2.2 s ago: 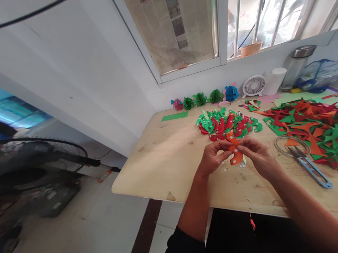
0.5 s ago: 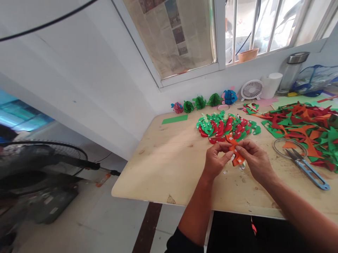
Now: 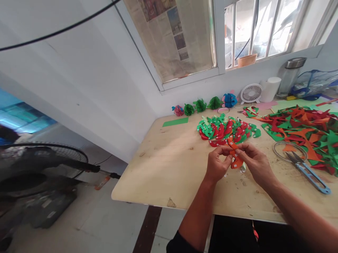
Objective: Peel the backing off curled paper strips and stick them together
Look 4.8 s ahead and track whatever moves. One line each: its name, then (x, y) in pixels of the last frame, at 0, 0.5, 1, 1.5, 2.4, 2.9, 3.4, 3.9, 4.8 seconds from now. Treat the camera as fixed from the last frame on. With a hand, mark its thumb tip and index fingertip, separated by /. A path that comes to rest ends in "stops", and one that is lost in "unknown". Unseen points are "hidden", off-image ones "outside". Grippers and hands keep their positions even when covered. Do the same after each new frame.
orange curved paper cutout stack: (234, 152) (236, 153) (237, 154) (236, 155) (232, 161) (232, 163) (233, 159) (237, 156) (234, 152)
left hand: (233, 156)/(234, 152) (235, 158)/(236, 153) (235, 158)/(237, 153) (232, 154)/(226, 145) (229, 152)/(228, 151) (228, 153)/(229, 152) (225, 147)/(225, 145) (237, 154)/(235, 157) (235, 154)/(231, 149)
right hand: (236, 150)/(235, 149) (238, 149)/(238, 148) (238, 149)/(238, 146) (237, 150)/(237, 147) (231, 155)/(229, 150) (229, 156)/(228, 151) (233, 152)/(232, 148) (237, 148)/(237, 143) (236, 150)/(233, 151)

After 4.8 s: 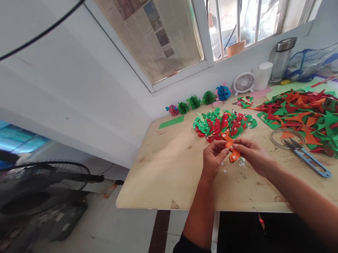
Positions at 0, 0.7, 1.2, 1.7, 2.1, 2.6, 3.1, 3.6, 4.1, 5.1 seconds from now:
orange curved paper cutout stack: (231, 147) (229, 145) (228, 144) (227, 145) (227, 145) (232, 141) (233, 139) stops
left hand: (231, 149)/(227, 144) (228, 148)/(226, 143) (228, 148)/(226, 144) (227, 147)/(224, 143) (226, 147)/(223, 140) (235, 151)/(230, 148) (234, 150)/(231, 146) (229, 149)/(230, 143) (229, 148)/(231, 145) (224, 146)/(226, 145)

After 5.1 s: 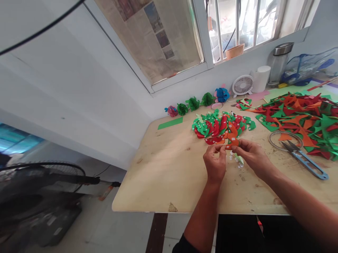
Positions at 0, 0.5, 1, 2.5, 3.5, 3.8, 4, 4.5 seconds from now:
left hand: (223, 148)/(225, 147) (227, 148)/(227, 147) (228, 150)/(229, 147) stops

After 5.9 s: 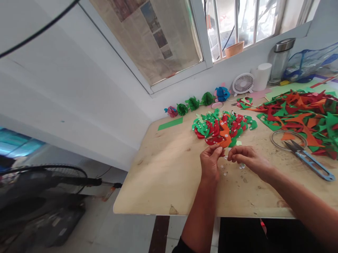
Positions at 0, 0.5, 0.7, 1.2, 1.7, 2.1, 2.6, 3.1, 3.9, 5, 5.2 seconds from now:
orange curved paper cutout stack: (225, 138) (229, 139) (232, 140) (231, 141) (226, 146) (224, 151) (230, 153) (230, 159) (229, 163) (234, 160) (234, 159)
left hand: (222, 147)/(221, 147) (225, 149)/(224, 147) (228, 151)/(227, 150) (228, 150)/(227, 152) (217, 145)/(221, 145) (222, 147)/(222, 148) (231, 151)/(231, 152) (224, 148)/(225, 151) (225, 150)/(223, 153) (230, 152)/(233, 148) (230, 152)/(233, 147)
right hand: (232, 158)/(230, 162) (232, 144)/(231, 147) (232, 146)/(232, 148) (231, 149)/(233, 152) (228, 155)/(230, 157) (228, 153)/(227, 157) (230, 150)/(230, 153) (229, 154)/(230, 158) (226, 154)/(227, 159) (229, 150)/(232, 155) (231, 151)/(231, 155)

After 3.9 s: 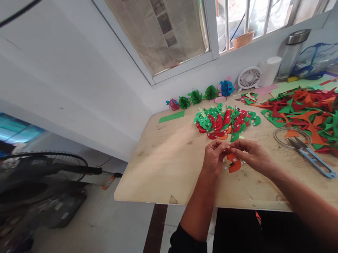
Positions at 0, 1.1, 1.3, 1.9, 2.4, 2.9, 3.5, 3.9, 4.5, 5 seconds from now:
left hand: (228, 144)/(226, 148) (233, 146)/(236, 143) (233, 146)/(236, 142) (231, 146)/(234, 144) (231, 145)/(232, 143) stops

